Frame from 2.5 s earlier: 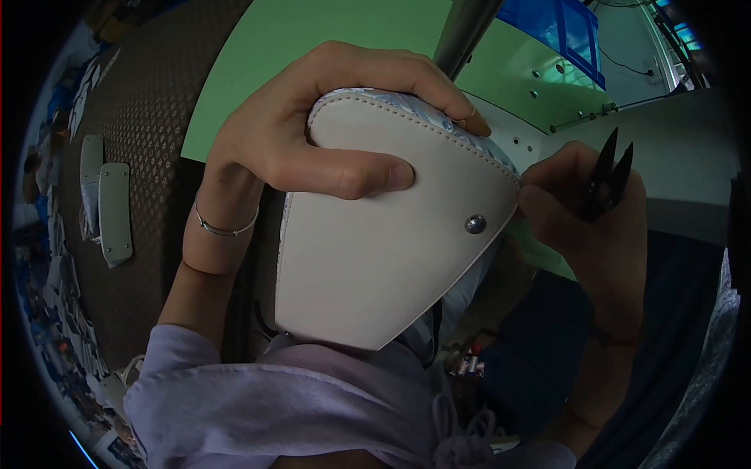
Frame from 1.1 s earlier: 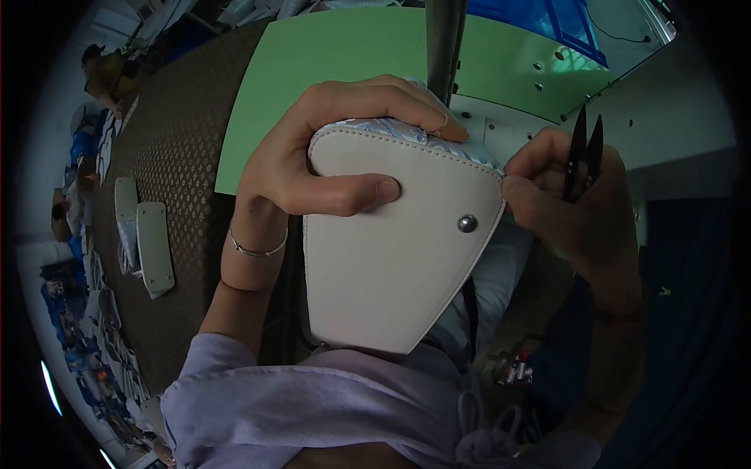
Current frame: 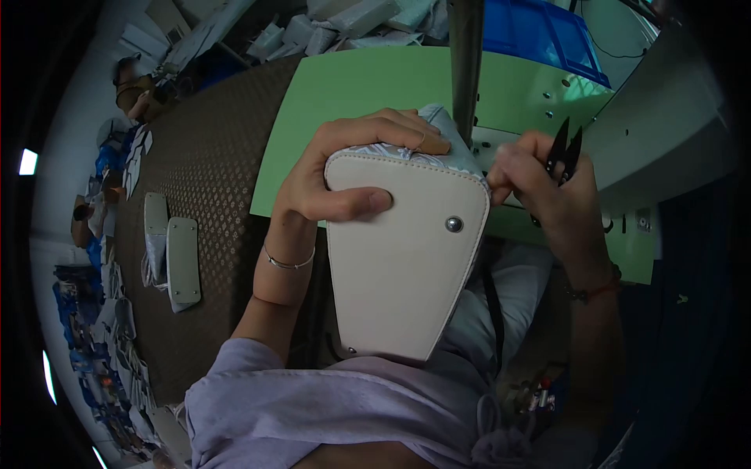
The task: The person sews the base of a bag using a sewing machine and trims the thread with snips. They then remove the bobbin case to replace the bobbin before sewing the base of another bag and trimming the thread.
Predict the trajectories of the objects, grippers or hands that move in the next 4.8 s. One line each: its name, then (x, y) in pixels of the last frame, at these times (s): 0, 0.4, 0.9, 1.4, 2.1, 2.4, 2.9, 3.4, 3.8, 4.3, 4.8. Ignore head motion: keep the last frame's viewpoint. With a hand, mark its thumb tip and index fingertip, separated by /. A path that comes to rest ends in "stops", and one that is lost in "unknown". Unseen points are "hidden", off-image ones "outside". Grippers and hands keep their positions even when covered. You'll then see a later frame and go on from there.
silver patterned handbag with cream base: (405, 234) (347, 230) (323, 130) (342, 126) stops
black thread snips: (560, 162) (553, 114) (540, 63) (525, 22) (519, 169) (545, 169) stops
domed metal bobbin cover: hidden outside outside outside (418, 13) stops
thin black-handled screwdriver: hidden hidden hidden hidden (633, 215) (636, 221) (654, 176) hidden hidden hidden hidden
left hand: (367, 214)/(426, 148) (232, 256)/(241, 185) (201, 141)/(194, 122) outside outside (371, 33)/(378, 30) (542, 81)/(544, 64) outside outside outside outside
right hand: (492, 166)/(494, 180) (407, 221)/(406, 212) (379, 109)/(395, 85) (456, 3)/outside (518, 180)/(525, 168) (622, 223)/(629, 222) (634, 188)/(635, 185) (467, 80)/(464, 57) (486, 93)/(483, 74) (506, 97)/(504, 79) (499, 84)/(499, 60)

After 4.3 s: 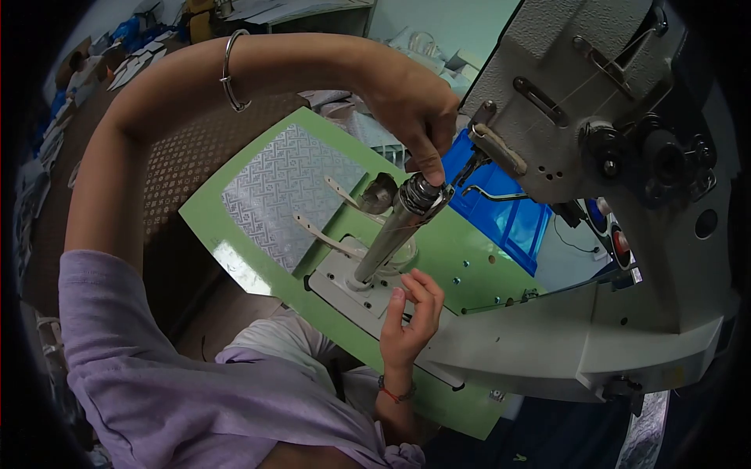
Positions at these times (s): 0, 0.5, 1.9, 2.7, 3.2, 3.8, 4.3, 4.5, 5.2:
metal bobbin case: (424, 189) (424, 189) (415, 156) (428, 404) (477, 411) (441, 407) (449, 406) (482, 416) (416, 370)
bobbin of white thread: hidden hidden hidden hidden hidden hidden (530, 396) (515, 423) (438, 415)
thin black-handled screwdriver: hidden hidden (464, 296) (471, 393) hidden hidden hidden hidden hidden
left hand: (442, 187)/(411, 168) (401, 140)/(413, 126) (399, 165)/(423, 144) (426, 410)/(434, 405) (473, 417)/(481, 412) (440, 411)/(446, 408) (446, 411)/(453, 407) (477, 422)/(488, 416) (401, 375)/(409, 367)
right hand: (398, 290)/(405, 278) (395, 283)/(408, 267) (455, 293)/(467, 272) (468, 389)/(480, 383) (490, 397)/(491, 391) (513, 367)/(516, 366) (529, 400)/(532, 393) (512, 428)/(517, 417) (455, 420)/(432, 411)

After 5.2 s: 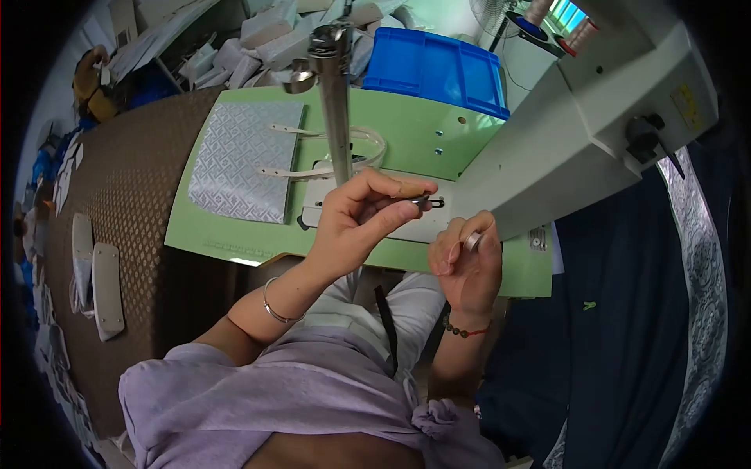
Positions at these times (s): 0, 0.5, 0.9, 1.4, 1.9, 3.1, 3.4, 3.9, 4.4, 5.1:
metal bobbin case: (420, 200) (369, 194) (330, 238) (344, 258) (340, 253) hidden hidden hidden (348, 272) (344, 245)
bobbin of white thread: (473, 242) (392, 242) (382, 258) (376, 269) (371, 275) (325, 257) (327, 252) (341, 256) (357, 260) (346, 252)
left hand: (406, 211)/(409, 197) (351, 197)/(351, 190) (330, 238)/(335, 234) (343, 259)/(349, 253) (339, 254)/(345, 248) (317, 261)/(333, 250) (314, 255)/(331, 243) (325, 259)/(342, 247) (341, 256)/(359, 261) (332, 250)/(350, 229)
right hand: (493, 236)/(466, 243) (410, 247)/(411, 238) (398, 269)/(395, 267) (368, 285)/(370, 279) (370, 278)/(372, 276) (341, 268)/(340, 253) (343, 274)/(342, 258) (356, 267)/(358, 252) (371, 261)/(366, 246) (347, 265)/(354, 255)

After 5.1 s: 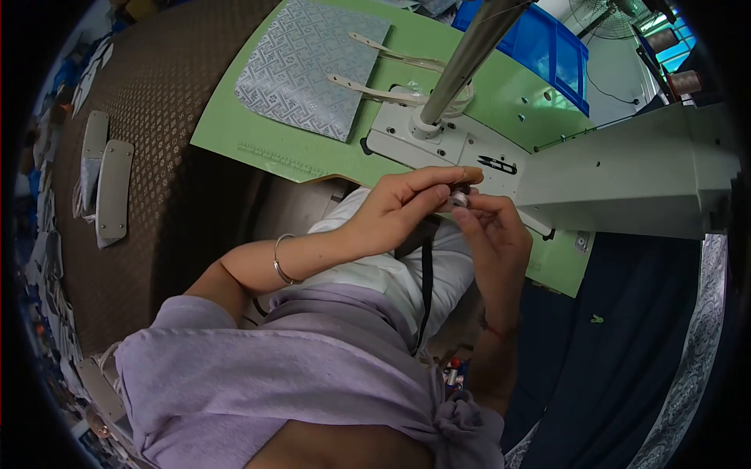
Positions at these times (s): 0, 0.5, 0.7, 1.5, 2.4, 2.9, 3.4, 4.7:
metal bobbin case: (460, 191) (450, 176) (456, 179) (466, 184) outside outside outside outside
left hand: (444, 192)/(470, 175) (441, 185)/(453, 150) (440, 184)/(453, 151) (454, 197)/(474, 158) outside outside outside outside
right hand: (456, 215)/(465, 205) (461, 205)/(466, 201) (465, 205)/(468, 201) (506, 173)/(511, 172) (480, 103)/(481, 102) (505, 25)/(514, 31) (497, 21)/(508, 29) (524, 37)/(534, 45)

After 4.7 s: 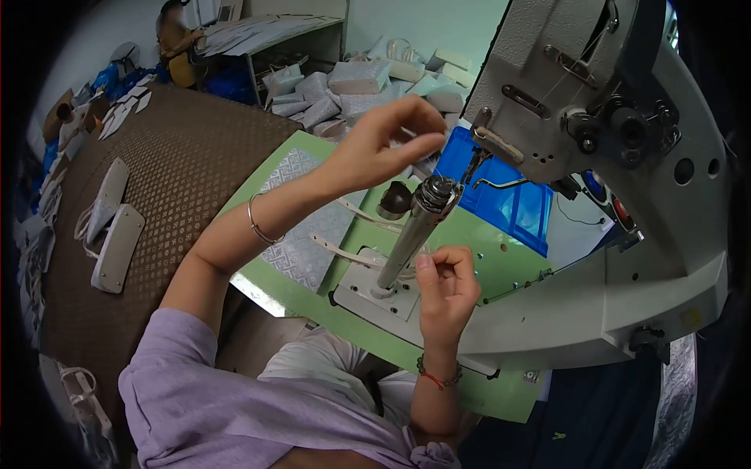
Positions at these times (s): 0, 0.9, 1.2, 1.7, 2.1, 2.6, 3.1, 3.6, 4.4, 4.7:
black thread snips: hidden (445, 315) (455, 314) (450, 234) (432, 222) (426, 185) (443, 179) (453, 285) (436, 236) (427, 312)
left hand: (433, 148)/(433, 130) (379, 245)/(389, 235) (363, 237)/(370, 227) (350, 243)/(356, 234) (329, 254)/(332, 243) (306, 239)/(309, 230) (398, 176)/(409, 168) (375, 173)/(379, 166) (443, 198)/(443, 171) (402, 278)/(407, 262)
right hand: (420, 260)/(429, 263) (445, 319)/(448, 310) (453, 316)/(458, 312) (441, 228)/(455, 224) (430, 210)/(447, 224) (446, 197)/(452, 201) (459, 205)/(467, 194) (466, 288)/(469, 277) (447, 238)/(445, 239) (432, 321)/(434, 315)

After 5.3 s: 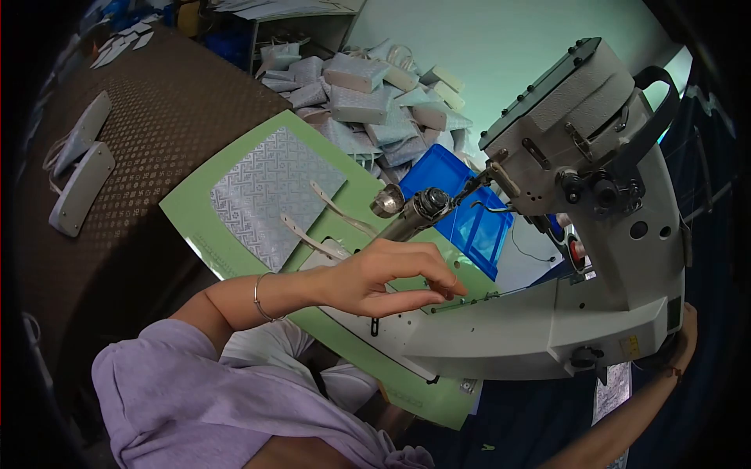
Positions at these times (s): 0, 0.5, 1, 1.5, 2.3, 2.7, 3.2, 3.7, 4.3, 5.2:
domed metal bobbin cover: (388, 200) (388, 200) (388, 200) (388, 200) (388, 200) (388, 200) (390, 181) (414, 178) (412, 183) (437, 193)
dark sewing machine handwheel: (670, 345) (666, 347) (667, 345) (669, 343) (665, 333) (665, 333) (665, 333) (664, 345) (643, 352) hidden
left hand: (433, 301)/(453, 295) (430, 272)/(447, 266) (432, 275)/(449, 264) (441, 299)/(459, 287) (432, 347)/(446, 343) (396, 307)/(413, 278) (376, 187)/(384, 165) (399, 186)/(408, 142) (408, 194)/(421, 142) (291, 149)/(272, 121)
right hand: (700, 297)/(699, 293) (659, 356)/(662, 352) (654, 355)/(656, 352) (663, 355)/(664, 352) (456, 220)/(469, 212) (473, 229)/(475, 226) (696, 356)/(703, 346) (668, 353)/(669, 348) (655, 359)/(654, 355) (643, 408)/(639, 401)

